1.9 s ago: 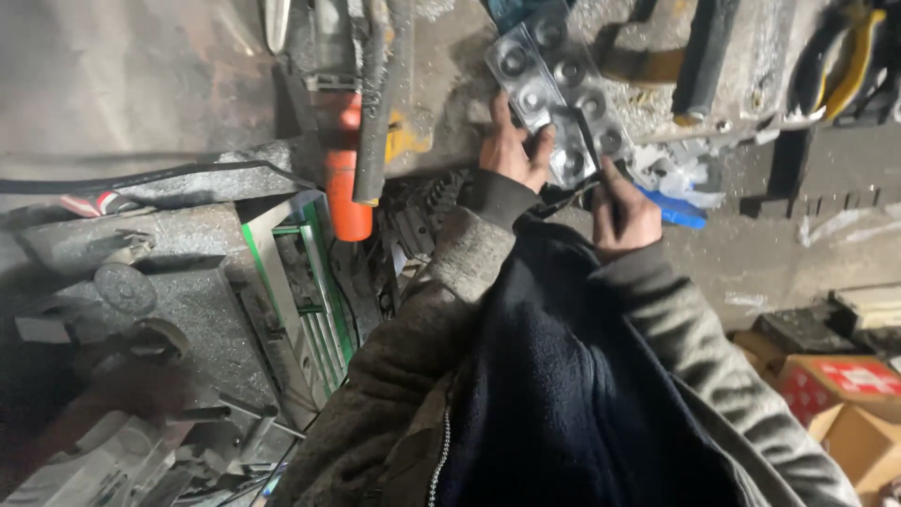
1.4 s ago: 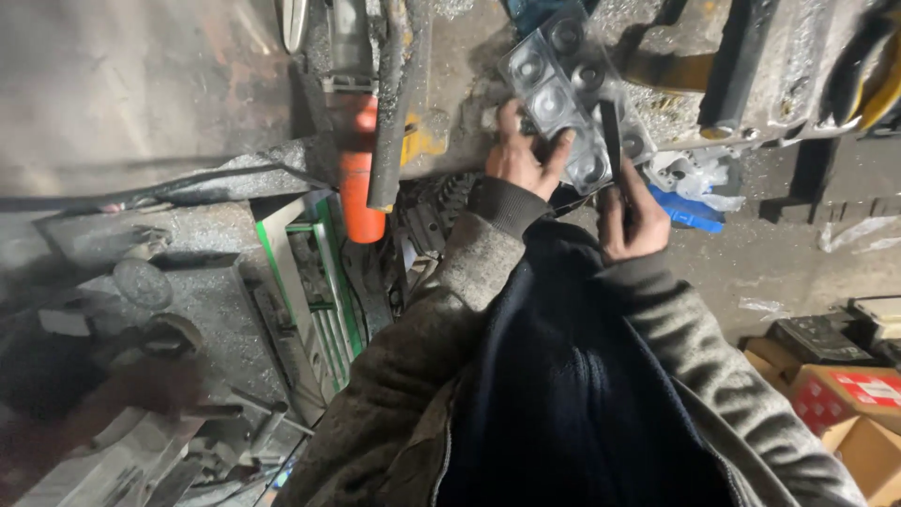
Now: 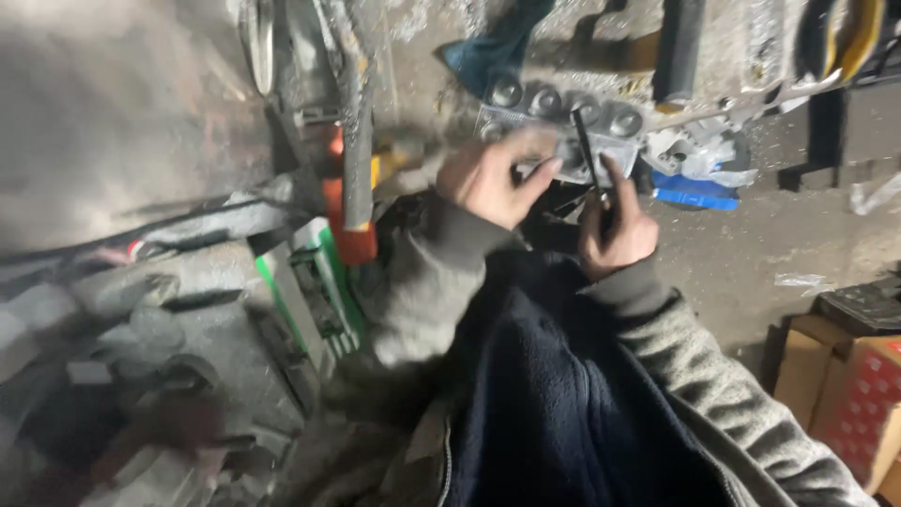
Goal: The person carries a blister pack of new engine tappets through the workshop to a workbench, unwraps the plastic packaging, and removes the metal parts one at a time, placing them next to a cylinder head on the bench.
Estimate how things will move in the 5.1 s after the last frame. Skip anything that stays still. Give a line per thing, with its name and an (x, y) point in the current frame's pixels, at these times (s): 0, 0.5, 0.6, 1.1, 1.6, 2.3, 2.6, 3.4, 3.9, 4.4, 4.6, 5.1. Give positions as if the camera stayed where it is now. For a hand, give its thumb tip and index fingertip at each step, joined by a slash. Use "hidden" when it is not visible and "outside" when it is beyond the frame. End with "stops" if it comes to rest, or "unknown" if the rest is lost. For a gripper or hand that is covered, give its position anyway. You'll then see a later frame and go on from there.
clear blister pack of tappets: (560, 127) (575, 125) (575, 131) (575, 119) (541, 120) (537, 135) (530, 134) (548, 116) (525, 116) (526, 125) (530, 122) (530, 115)
metal scraper with dark handle: (593, 169) (594, 179) (591, 182) (621, 152) (643, 147) (648, 144) (639, 133) (587, 135) (628, 184) (643, 147) (642, 143) (613, 182)
left hand: (569, 170)/(559, 140) (532, 177)/(536, 95) (536, 177)/(531, 100) (547, 149)/(528, 101) (541, 168)/(513, 69) (533, 172)/(527, 88) (531, 173)/(527, 87) (539, 156)/(513, 88) (523, 157)/(502, 71) (538, 176)/(511, 73) (539, 174)/(516, 70) (546, 163)/(510, 66)
right hand: (597, 193)/(611, 150) (584, 185)/(598, 161) (584, 185)/(598, 163) (619, 180)/(627, 165) (652, 165)/(651, 138) (687, 159)/(673, 148) (679, 154)/(657, 145) (582, 158)/(587, 148) (638, 209)/(637, 177) (690, 158)/(680, 146) (685, 157)/(671, 152) (631, 199)/(623, 182)

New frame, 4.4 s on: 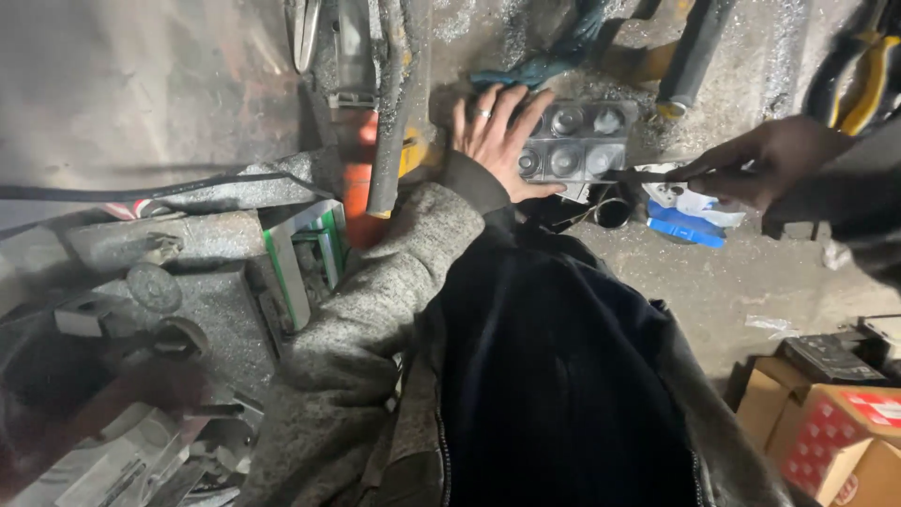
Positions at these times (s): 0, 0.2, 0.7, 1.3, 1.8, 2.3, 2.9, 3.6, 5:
metal scraper with dark handle: (659, 177) (657, 174) (628, 207) (614, 163) (624, 181) (640, 177) (618, 194) (613, 182) (602, 181)
left hand: (556, 192)/(546, 91) (557, 190)/(551, 89) (566, 180)/(547, 84) (577, 168)/(518, 94) (520, 182)/(507, 95) (524, 186)/(520, 97) (530, 179)/(522, 92) (533, 177)/(514, 93) (527, 174)/(490, 90)
right hand: (702, 194)/(692, 181) (696, 192)/(682, 185) (643, 225)/(637, 208) (626, 181)/(615, 170) (679, 203)/(643, 176) (696, 194)/(683, 178) (639, 221)/(625, 206) (631, 209)/(610, 177) (622, 190)/(608, 177)

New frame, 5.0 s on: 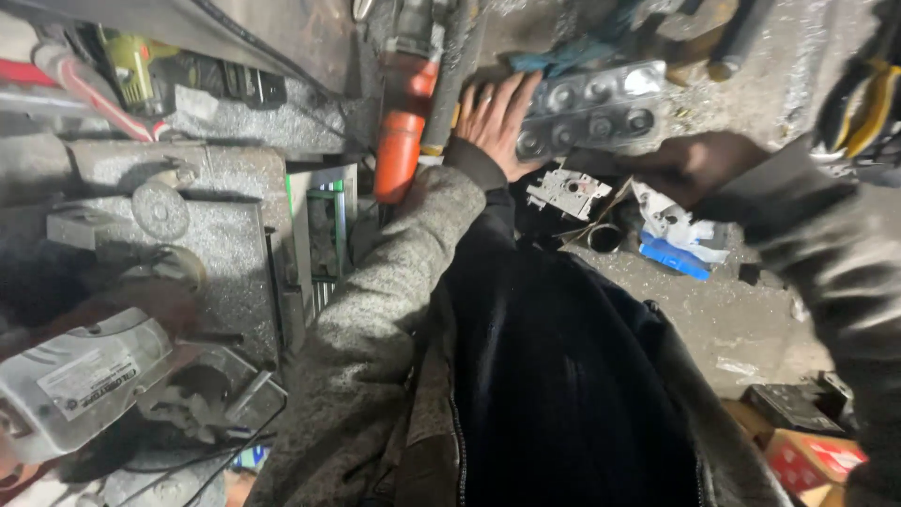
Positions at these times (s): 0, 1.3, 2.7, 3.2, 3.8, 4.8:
metal scraper with dark handle: (622, 165) (606, 159) (562, 177) (584, 164) (595, 139) (606, 133)
left hand: (547, 157)/(528, 66) (545, 162)/(538, 71) (545, 156)/(524, 80) (525, 145)/(528, 80) (515, 126)/(530, 74) (544, 149)/(531, 83)
right hand: (641, 173)/(626, 164) (619, 164)/(612, 164) (556, 197)/(584, 156) (598, 183)/(592, 163) (614, 161)/(593, 132) (612, 146)/(597, 128)

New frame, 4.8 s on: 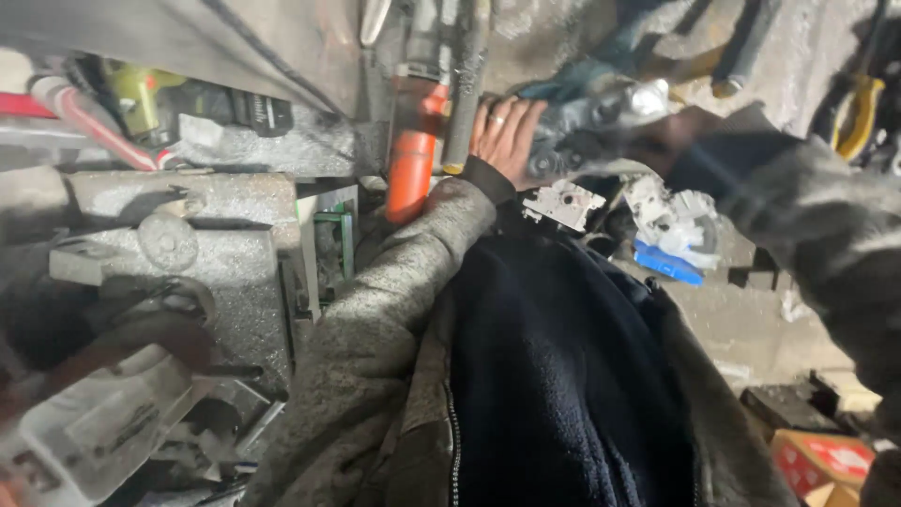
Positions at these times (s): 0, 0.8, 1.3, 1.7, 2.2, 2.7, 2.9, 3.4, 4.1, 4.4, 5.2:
metal scraper with dark handle: (614, 145) (575, 173) (583, 169) (575, 168) (590, 178) (584, 159) (573, 182) (578, 183) (580, 163) (578, 156) (584, 139)
left hand: (551, 163)/(539, 99) (561, 167)/(536, 95) (568, 180)/(530, 75) (565, 176)/(539, 92) (578, 178)/(547, 101) (570, 178)/(540, 111) (571, 168)/(550, 104) (563, 170)/(538, 91) (542, 200)/(509, 155) (553, 183)/(530, 147) (553, 184)/(544, 153)
right hand: (621, 158)/(605, 141) (569, 182)/(598, 166) (580, 183)/(601, 176) (573, 175)/(605, 167) (588, 183)/(613, 174) (579, 175)/(601, 157) (597, 169)/(598, 158) (584, 195)/(596, 171) (601, 186)/(600, 154) (605, 176)/(602, 145) (579, 158)/(583, 140)

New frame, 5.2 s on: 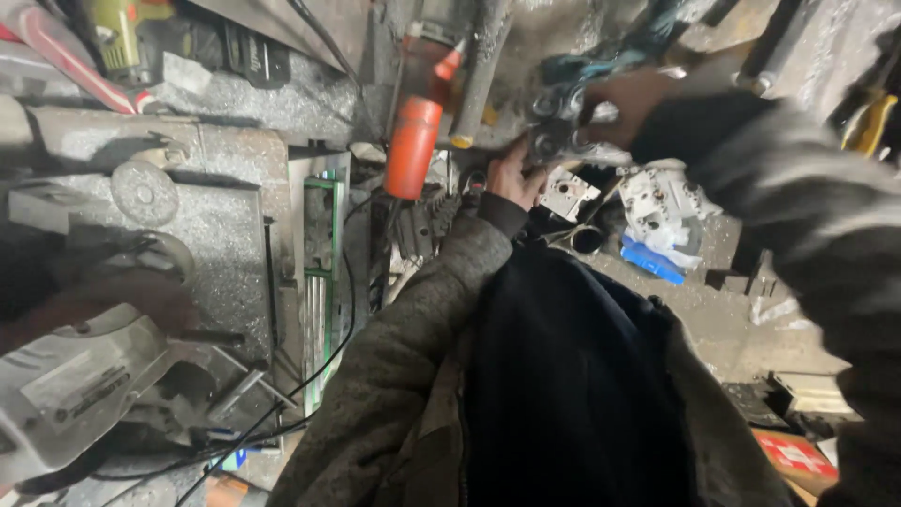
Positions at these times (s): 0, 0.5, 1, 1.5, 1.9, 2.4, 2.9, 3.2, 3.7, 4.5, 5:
clear blister pack of tappets: (605, 118) (606, 109) (605, 112) (625, 112) (631, 129) (611, 122) (626, 125) (630, 135) (639, 127) (637, 133) (610, 123)
metal scraper with dark handle: (591, 124) (566, 159) (562, 171) (610, 172) (622, 201) (596, 171) (596, 176) (606, 185) (604, 186) (623, 182) (637, 187)
left hand: (554, 168)/(548, 134) (548, 161)/(541, 135) (547, 165)/(544, 144) (583, 177)/(580, 128) (593, 176)/(581, 134) (569, 175)/(554, 156) (580, 185)/(571, 162) (584, 188)/(576, 162) (603, 173)/(593, 144) (587, 171)/(580, 154) (556, 154)/(534, 129)
right hand: (584, 143)/(589, 125) (574, 175)/(580, 158) (564, 187)/(575, 161) (612, 198)/(610, 187) (620, 218)/(627, 197) (610, 194)/(613, 165) (600, 203)/(608, 176) (606, 200)/(616, 178) (603, 202)/(617, 188) (637, 192)/(629, 174) (651, 205)/(642, 187)

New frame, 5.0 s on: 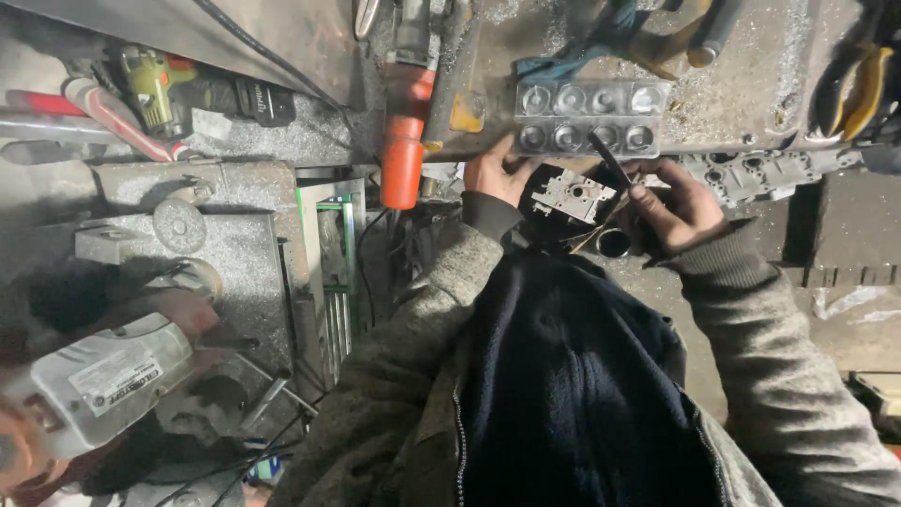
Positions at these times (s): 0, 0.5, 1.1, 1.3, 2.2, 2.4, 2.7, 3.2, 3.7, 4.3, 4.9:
clear blister pack of tappets: (588, 118) (589, 117) (612, 120) (605, 120) (610, 117) (612, 113) (620, 120) (624, 116) (622, 126) (615, 109) (618, 114)
metal scraper with dark handle: (621, 175) (592, 162) (589, 160) (589, 160) (586, 143) (590, 144) (593, 149) (579, 160) (558, 177) (558, 174) (552, 163)
left hand: (543, 155)/(520, 135) (554, 190)/(537, 184) (624, 161)/(632, 162) (622, 154)/(635, 147) (623, 159)/(631, 179) (627, 156)/(635, 179) (629, 160)/(636, 169) (627, 174)/(624, 165) (656, 192)/(654, 177) (624, 202)/(624, 195) (568, 227)/(570, 228)
right hand: (636, 189)/(628, 175) (588, 164)/(583, 148) (606, 169)/(607, 173) (592, 171)/(609, 178) (625, 142)/(595, 147) (621, 141)/(622, 142) (598, 154)/(588, 149) (596, 178)/(578, 158) (566, 184)/(567, 157) (560, 184)/(566, 156) (551, 175)/(561, 150)

